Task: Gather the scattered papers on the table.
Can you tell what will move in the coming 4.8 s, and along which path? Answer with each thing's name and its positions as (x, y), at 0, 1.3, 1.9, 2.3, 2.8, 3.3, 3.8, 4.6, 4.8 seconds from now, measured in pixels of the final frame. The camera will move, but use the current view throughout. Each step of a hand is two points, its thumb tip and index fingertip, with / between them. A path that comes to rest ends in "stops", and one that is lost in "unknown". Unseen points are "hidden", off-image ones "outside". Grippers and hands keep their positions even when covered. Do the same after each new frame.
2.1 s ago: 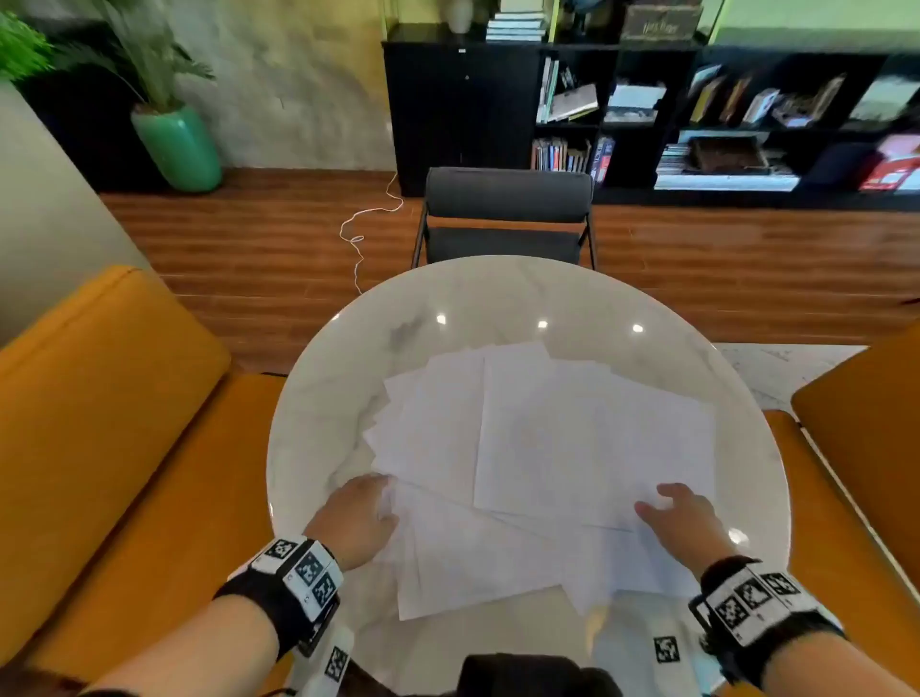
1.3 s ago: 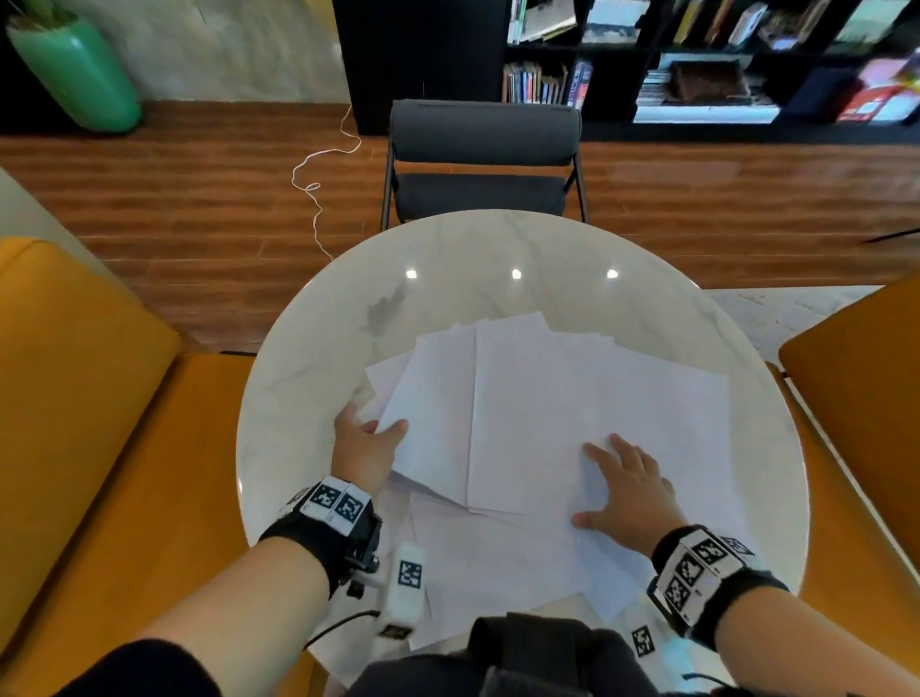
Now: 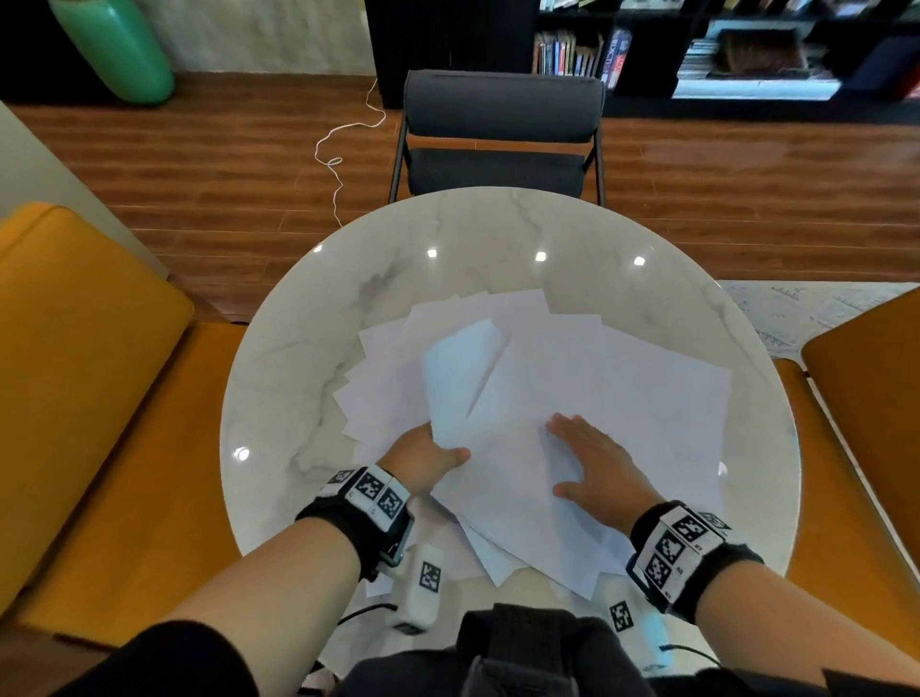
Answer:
stack of white paper sheets: (520, 431) (484, 428) (473, 433) (476, 436) (489, 433) (441, 445) (491, 449) (476, 439) (479, 440)
left hand: (471, 447)/(467, 438) (382, 412)/(387, 419) (394, 422)/(368, 416) (354, 429)/(352, 431) (416, 428)/(405, 424) (323, 422)/(306, 457) (385, 429)/(378, 423) (366, 407)/(361, 429) (381, 412)/(380, 413)
right hand: (553, 482)/(553, 415) (585, 396)/(586, 405) (544, 395)/(559, 377) (577, 424)/(628, 407) (580, 433)/(604, 405) (612, 425)/(687, 390) (617, 424)/(669, 428) (614, 421)/(668, 378) (612, 416)/(647, 382)

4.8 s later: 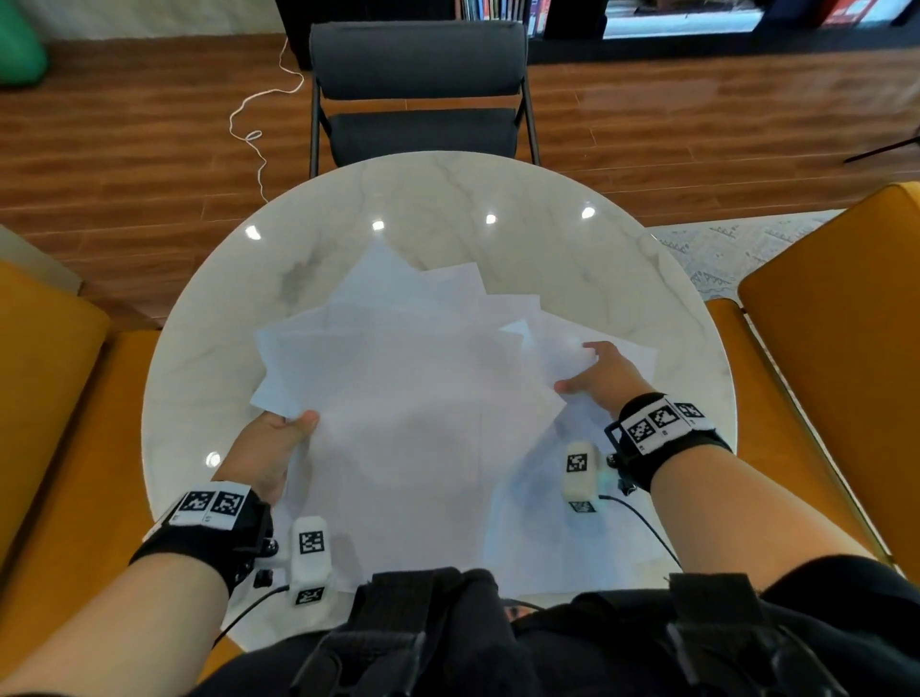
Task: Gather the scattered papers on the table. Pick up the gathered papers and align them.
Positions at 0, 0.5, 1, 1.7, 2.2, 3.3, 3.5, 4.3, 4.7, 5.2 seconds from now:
stack of white paper sheets: (428, 424) (448, 427) (440, 426) (424, 422) (427, 415) (419, 411) (425, 411) (436, 424) stops
left hand: (316, 413)/(317, 413) (328, 421)/(327, 418) (357, 419)/(348, 407) (343, 397)/(349, 416) (329, 406)/(333, 417) (354, 404)/(322, 388) (358, 411)/(336, 400) (361, 397)/(357, 404) (384, 388)/(360, 390) (395, 391)/(367, 390)
right hand: (555, 384)/(588, 344) (556, 386)/(575, 384) (546, 344)/(571, 347) (538, 350)/(528, 356) (531, 422)/(530, 420) (489, 378)/(492, 356) (488, 368)/(493, 355) (502, 383)/(521, 374) (482, 394)/(508, 391) (485, 390)/(501, 386)

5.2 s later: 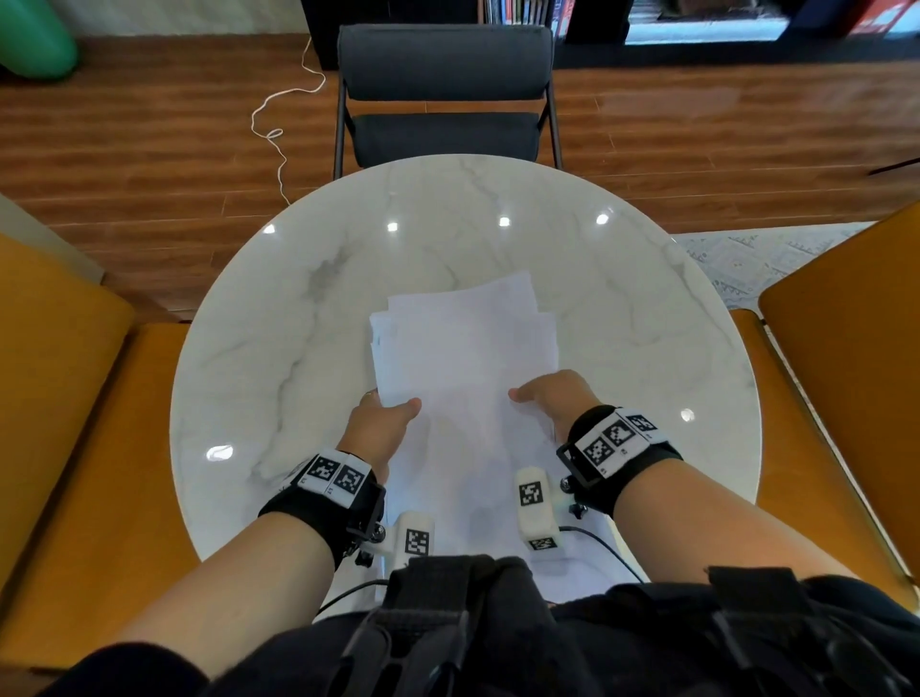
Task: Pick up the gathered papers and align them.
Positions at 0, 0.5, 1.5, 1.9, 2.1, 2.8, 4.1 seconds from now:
stack of white paper sheets: (466, 424) (464, 424) (504, 245) (500, 276) (497, 281) (513, 244) (492, 274)
left hand: (421, 391)/(391, 390) (413, 401)/(394, 394) (402, 264)/(388, 221) (412, 306)/(373, 258) (396, 289)/(373, 247) (423, 264)/(399, 209) (412, 321)/(404, 280)
right hand: (509, 394)/(526, 390) (499, 391)/(512, 389) (577, 273)/(597, 239) (586, 304)/(611, 263) (595, 297)/(611, 262) (585, 288)/(620, 250) (570, 322)/(581, 277)

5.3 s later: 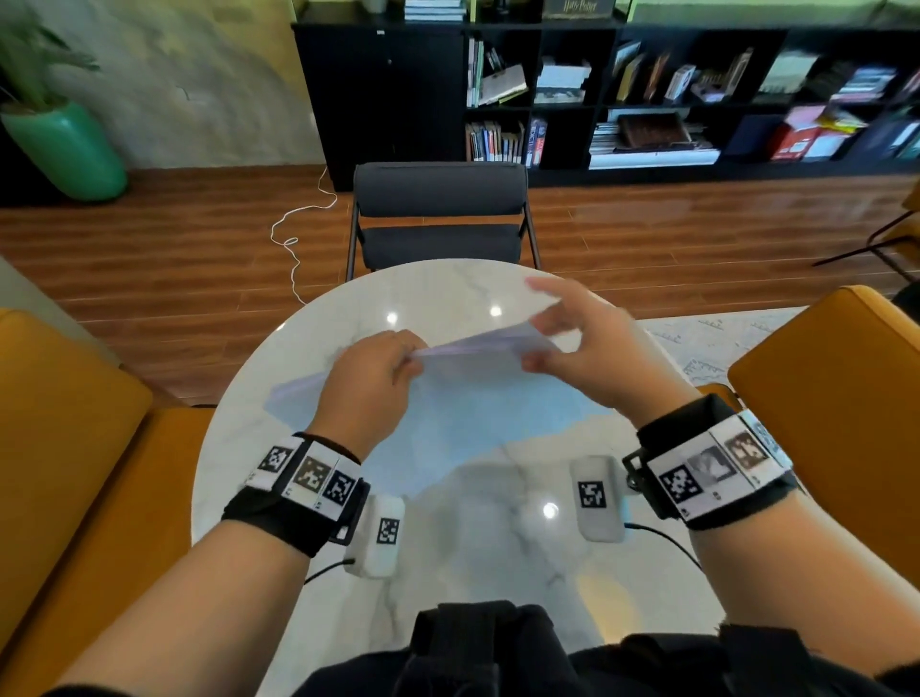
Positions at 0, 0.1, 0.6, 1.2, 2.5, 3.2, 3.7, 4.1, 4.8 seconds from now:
stack of white paper sheets: (460, 395) (464, 398) (484, 414) (468, 413) (469, 382) (470, 395) (458, 403) (471, 374) (471, 398)
left hand: (409, 356)/(421, 355) (422, 357)/(432, 357) (371, 403)/(358, 381) (376, 425)/(359, 397) (360, 384)/(360, 374) (376, 417)/(365, 383) (362, 373)/(370, 369) (374, 371)/(322, 338) (396, 397)/(385, 367)
right hand: (524, 361)/(525, 294) (525, 373)/(517, 355) (578, 383)/(583, 370) (560, 415)/(567, 387) (575, 372)/(584, 355) (566, 409)/(567, 381) (535, 374)/(546, 322) (550, 376)/(544, 367) (540, 398)/(544, 367)

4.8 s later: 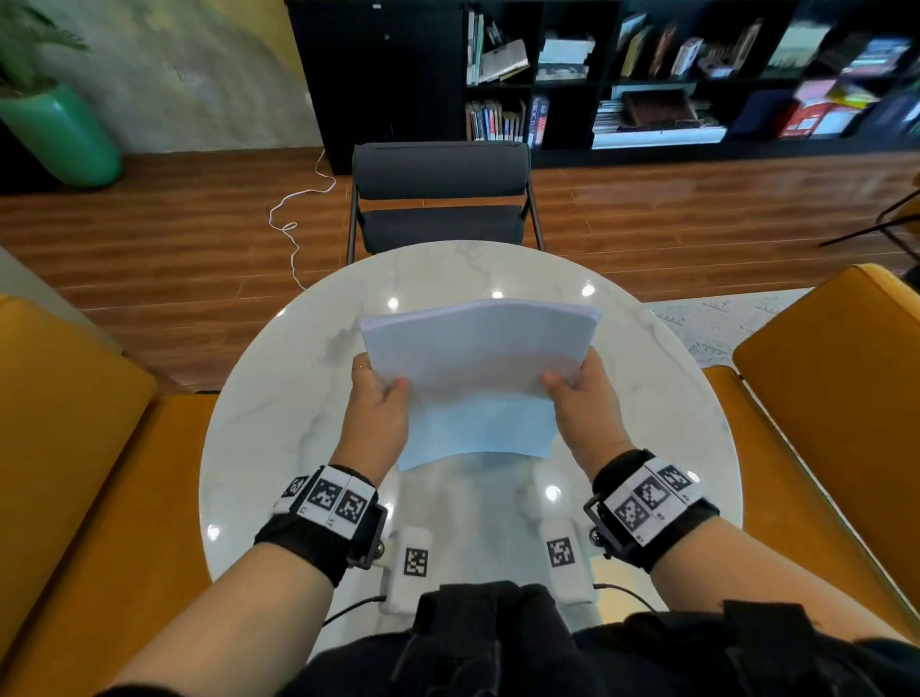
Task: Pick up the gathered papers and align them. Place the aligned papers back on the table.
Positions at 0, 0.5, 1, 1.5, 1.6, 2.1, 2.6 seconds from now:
stack of white paper sheets: (477, 378) (474, 376) (477, 380) (480, 384) (479, 387) (479, 414) (477, 420)
left hand: (402, 378)/(390, 348) (392, 349)/(351, 273) (405, 384)/(391, 343) (403, 436)/(402, 414) (402, 445)/(400, 434) (421, 458)/(402, 435) (437, 473)/(402, 435)
right hand: (547, 378)/(551, 347) (555, 349)/(597, 277) (545, 370)/(544, 342) (548, 411)/(542, 385) (546, 423)/(539, 401) (549, 449)/(552, 437) (534, 454)/(553, 425)

